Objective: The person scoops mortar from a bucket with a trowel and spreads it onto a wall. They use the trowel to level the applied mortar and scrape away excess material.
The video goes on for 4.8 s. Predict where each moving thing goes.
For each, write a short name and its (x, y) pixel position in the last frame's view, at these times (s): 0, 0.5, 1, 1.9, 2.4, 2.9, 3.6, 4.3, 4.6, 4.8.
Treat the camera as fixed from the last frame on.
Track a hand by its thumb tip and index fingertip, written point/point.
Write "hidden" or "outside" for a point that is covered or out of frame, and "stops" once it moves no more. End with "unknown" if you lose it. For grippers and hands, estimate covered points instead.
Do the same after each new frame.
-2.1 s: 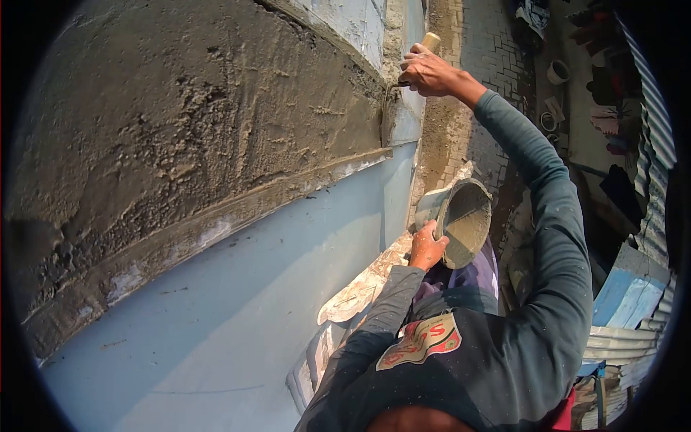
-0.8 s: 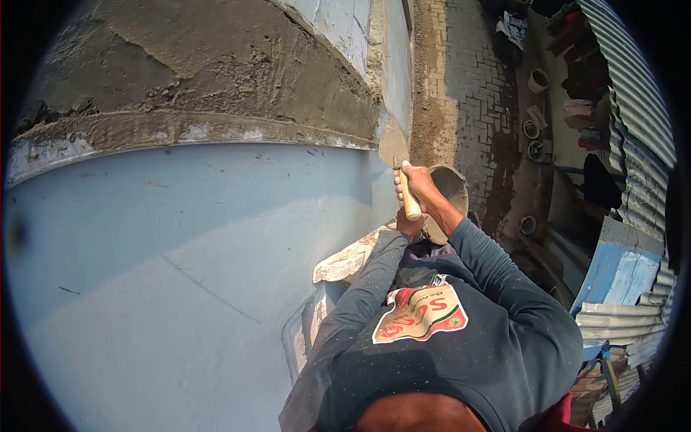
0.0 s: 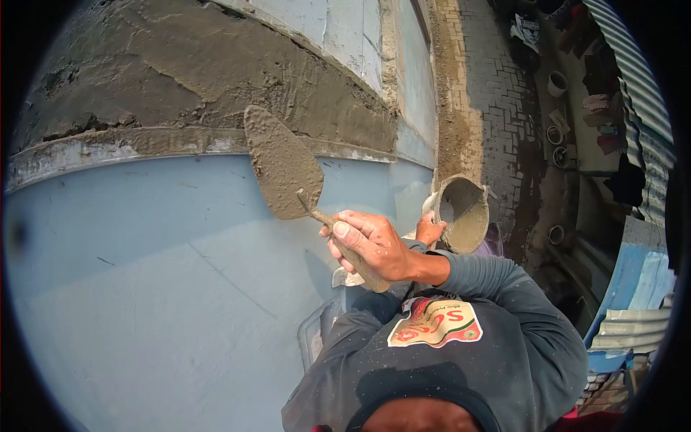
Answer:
pointed trowel with wooden handle: (302, 199) (426, 135) (412, 131) (409, 135) (411, 130) (409, 139) (408, 142) (475, 170) (461, 152) (428, 140)
mortar bucket: (459, 214) (470, 204) (464, 202) (464, 201) (465, 202) (464, 202) (465, 200) (449, 192) (445, 189) (442, 200)
left hand: (444, 223)/(435, 214) (443, 224)/(437, 218) (443, 222)/(440, 215) (442, 223)/(436, 219) (441, 223)/(434, 220) (442, 222)/(436, 213) (440, 222)/(435, 215) (437, 212)/(434, 211) (435, 208)/(430, 207) (431, 213)/(429, 206)
right hand: (339, 227)/(325, 235) (416, 146)/(422, 149) (402, 143)/(405, 146) (408, 146)/(412, 153) (418, 136)/(413, 143) (407, 151)/(408, 159) (413, 150)/(413, 158) (473, 200)/(480, 188) (467, 180)/(473, 174) (428, 156)/(433, 162)

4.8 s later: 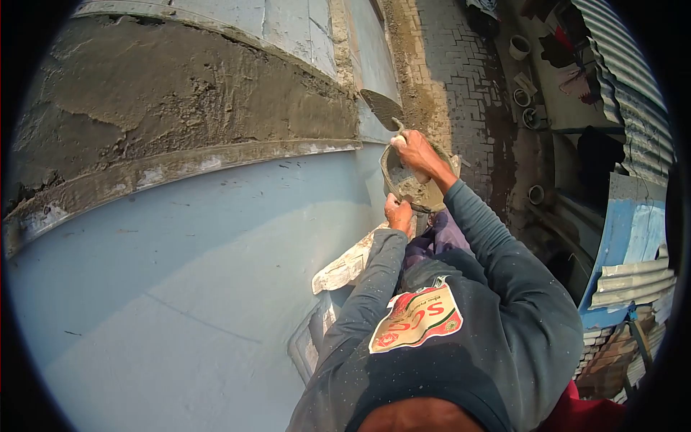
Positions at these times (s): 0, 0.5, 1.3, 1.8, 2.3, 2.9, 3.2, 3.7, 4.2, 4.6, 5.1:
pointed trowel with wooden handle: (393, 120) (376, 125) (365, 126) (361, 125) (352, 129) (451, 97) (382, 101) (308, 121) (302, 122) (353, 116) (289, 115)
mortar bucket: (416, 180) (429, 175) (432, 173) (429, 171) (427, 173) (438, 179) (432, 177) (434, 169) (432, 175) stops
left hand: (406, 196)/(404, 189) (405, 191)/(406, 190) (410, 200)/(402, 198) (404, 197)/(400, 192) (407, 191)/(403, 193) (411, 196)/(403, 201) (411, 193)/(403, 199) (418, 194)/(413, 195) (416, 203)/(413, 195) (415, 199)/(411, 198) (419, 200)/(418, 195)
right hand: (395, 137)/(401, 143) (364, 135)/(363, 141) (367, 132)/(366, 142) (365, 134)/(363, 144) (362, 140)/(358, 151) (409, 113)/(409, 107) (377, 129)/(375, 135) (334, 123)/(329, 143) (324, 125)/(319, 145) (365, 118)/(359, 131) (313, 116)/(310, 141)

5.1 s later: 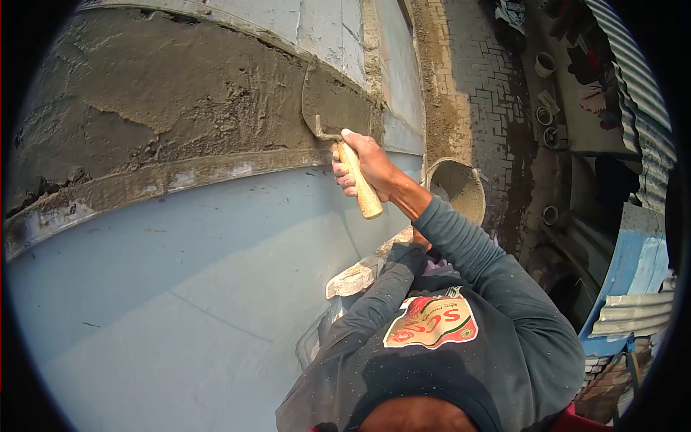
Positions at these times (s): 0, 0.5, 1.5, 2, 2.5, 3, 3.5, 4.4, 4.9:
pointed trowel with wooden handle: (320, 125) (386, 140) (292, 144) (366, 141) (281, 149) (413, 112) (404, 120) (245, 41) (381, 189)
mortar bucket: (456, 192) (453, 190) (452, 194) (452, 193) (454, 191) (448, 205) stops
right hand: (344, 128)/(339, 153) (398, 136)/(393, 147) (346, 147)/(327, 184) (379, 144)/(373, 154) (306, 149)/(295, 177) (427, 111)/(417, 129) (422, 115)/(424, 115) (345, 20)/(328, 13) (392, 191)/(388, 203)

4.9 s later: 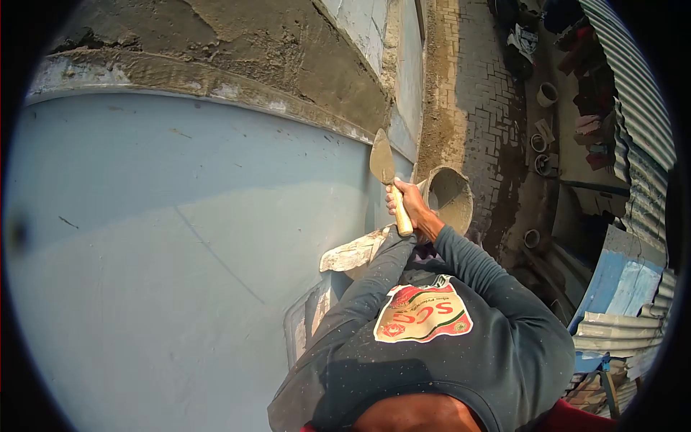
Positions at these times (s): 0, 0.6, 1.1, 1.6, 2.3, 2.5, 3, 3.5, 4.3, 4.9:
pointed trowel with wooden handle: (384, 173) (391, 130) (381, 112) (269, 158) (223, 217) (248, 90) (233, 125) outside (219, 6) (308, 20)
mortar bucket: (447, 200) (457, 195) (451, 196) (449, 186) (449, 186) (436, 229) (428, 231) (441, 223) (450, 200) (448, 201)
right hand: (395, 176)/(389, 187) (409, 158)/(397, 172) (381, 148)/(377, 160) (250, 231)/(256, 212) (272, 317)/(246, 259) (271, 195)/(256, 160) (299, 217)/(264, 177) (299, 121)/(298, 76) outside/(326, 10) (368, 29)/(370, 55)

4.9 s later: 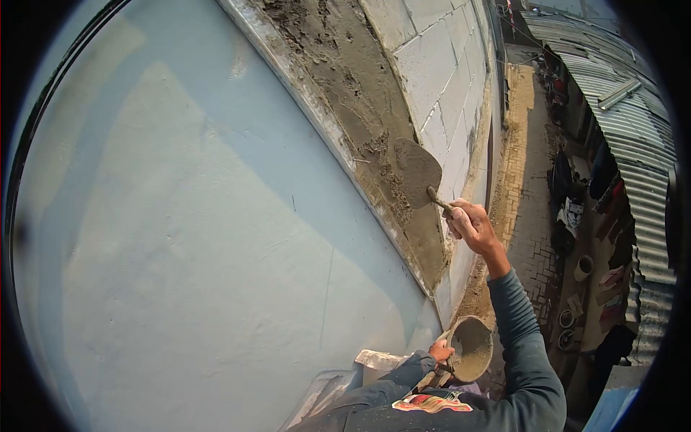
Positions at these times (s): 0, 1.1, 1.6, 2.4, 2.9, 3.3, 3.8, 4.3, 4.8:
pointed trowel with wooden handle: (430, 190) (417, 153) (384, 151) (394, 207) (483, 289) (503, 312) (492, 324) (479, 340) (487, 324)
mortar bucket: (468, 349) (472, 349) (470, 350) (462, 365) (472, 337) (480, 315) (477, 315) (474, 323) (463, 327)
left hand: (452, 348)/(446, 346) (457, 348)/(449, 348) (454, 349)/(449, 347) (455, 346)/(448, 344) (455, 340)/(451, 337) (460, 328)/(453, 326) (460, 329)/(457, 312) (452, 332)/(451, 325) (449, 332)/(444, 331)
right hand: (456, 205)/(451, 219) (439, 157)/(441, 180) (416, 156)/(419, 187) (414, 216)/(405, 238) (491, 317)/(493, 321) (499, 336)/(501, 335) (488, 341)/(490, 342) (488, 350)/(484, 356) (494, 342)/(486, 346)

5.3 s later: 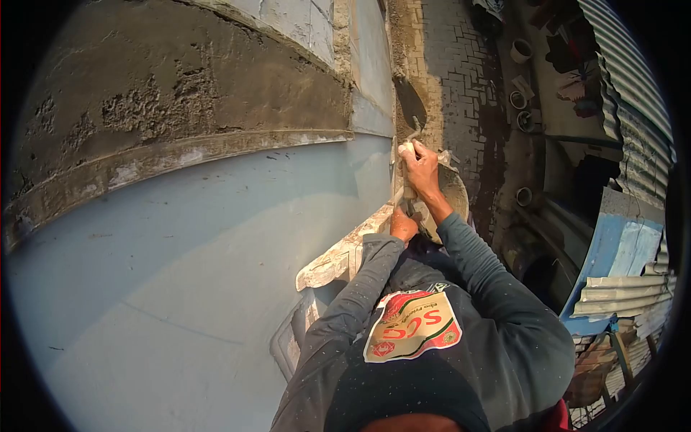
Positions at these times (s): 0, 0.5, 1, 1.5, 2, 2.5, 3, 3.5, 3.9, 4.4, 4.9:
pointed trowel with wooden handle: (416, 122) (375, 118) (360, 122) (346, 118) (358, 109) (369, 106) (367, 108) (357, 95) (365, 94) (310, 112) (286, 111)
mortar bucket: (447, 197) (433, 184) (435, 186) (435, 187) (437, 188) (436, 187) (436, 186) (439, 188) (435, 187) stops
right hand: (401, 145)/(405, 150) (375, 122)/(369, 128) (380, 124)/(369, 129) (366, 124)/(357, 134) (375, 123)/(371, 129) (373, 119)/(378, 117) (372, 121)/(379, 116) (374, 114)/(373, 115) (357, 127)/(369, 119) (346, 119)/(331, 133) (324, 116)/(310, 139)

